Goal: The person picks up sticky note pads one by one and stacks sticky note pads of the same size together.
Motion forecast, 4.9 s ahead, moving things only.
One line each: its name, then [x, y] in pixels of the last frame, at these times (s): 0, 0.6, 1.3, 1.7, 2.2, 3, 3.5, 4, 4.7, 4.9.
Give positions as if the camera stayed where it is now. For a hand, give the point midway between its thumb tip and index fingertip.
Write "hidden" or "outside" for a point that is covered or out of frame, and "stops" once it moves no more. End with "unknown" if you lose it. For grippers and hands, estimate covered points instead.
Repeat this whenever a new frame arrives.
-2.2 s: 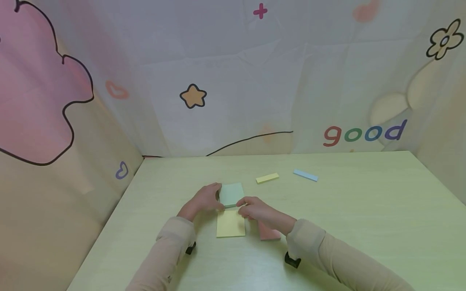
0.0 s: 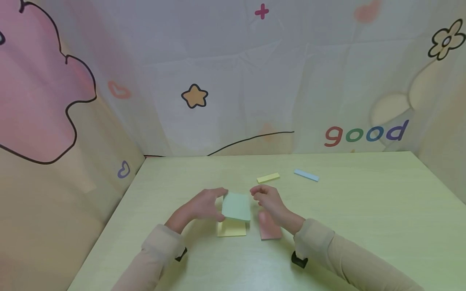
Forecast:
green square sticky note pad: [237, 207] [241, 215] [237, 222] stops
left hand: [228, 201] [232, 207] [229, 213] [226, 215] [225, 215] [221, 221] [221, 215] [220, 210] [217, 225] [219, 224]
right hand: [253, 191] [247, 196] [246, 200] [246, 201] [245, 201] [240, 202] [240, 204] stops

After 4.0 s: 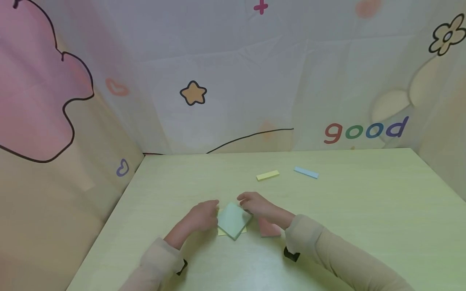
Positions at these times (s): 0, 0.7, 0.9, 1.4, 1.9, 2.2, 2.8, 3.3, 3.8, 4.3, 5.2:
left hand: [220, 208] [217, 222] [218, 222] [219, 222] [221, 223] [222, 221] [222, 227] stops
right hand: [241, 199] [243, 200] [243, 200] [242, 202] [244, 204] [243, 204] [245, 205] [245, 206] [245, 205] [245, 205] [246, 211]

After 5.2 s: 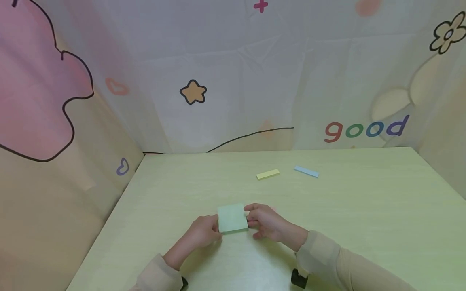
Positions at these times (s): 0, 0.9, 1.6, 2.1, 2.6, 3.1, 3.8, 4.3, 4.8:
left hand: [221, 229] [219, 227] [219, 226] [219, 226] [219, 224] [220, 205] [222, 206] stops
right hand: [246, 210] [245, 211] [244, 211] [244, 211] [244, 209] [245, 198] stops

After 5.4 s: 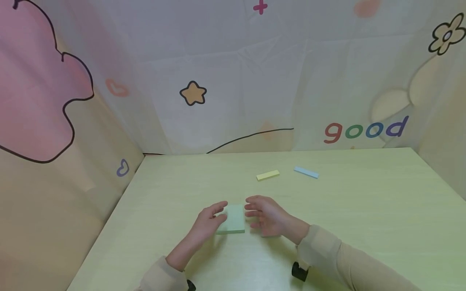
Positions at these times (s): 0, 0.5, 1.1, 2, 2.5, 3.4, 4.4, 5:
left hand: [228, 204] [236, 209] [243, 215] [243, 216] [248, 219] [259, 227] [263, 234] [263, 233]
right hand: [247, 197] [250, 193] [255, 185] [261, 176] [262, 174] [261, 173] [261, 175] [261, 180]

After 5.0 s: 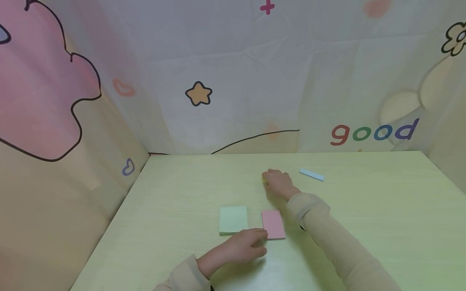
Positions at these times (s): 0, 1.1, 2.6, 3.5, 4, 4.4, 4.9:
narrow yellow sticky note pad: [273, 179] [276, 183] [276, 188] stops
left hand: [267, 235] [266, 235] [266, 192] [269, 187] stops
right hand: [266, 181] [269, 181] [278, 177] [276, 181] stops

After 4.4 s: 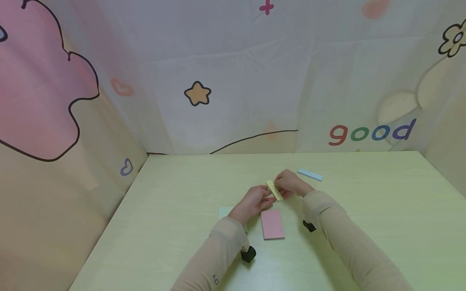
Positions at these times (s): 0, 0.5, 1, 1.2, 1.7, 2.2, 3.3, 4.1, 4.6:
narrow yellow sticky note pad: [274, 191] [275, 191] [276, 192] [277, 193] [278, 196] [282, 199] [288, 206] [291, 212] [292, 212]
left hand: [269, 186] [271, 187] [271, 187] [272, 188] [273, 190] [277, 194] [282, 202] [285, 208] [286, 208]
right hand: [273, 182] [274, 183] [276, 185] [276, 186] [277, 188] [281, 190] [285, 195] [287, 200] [287, 195]

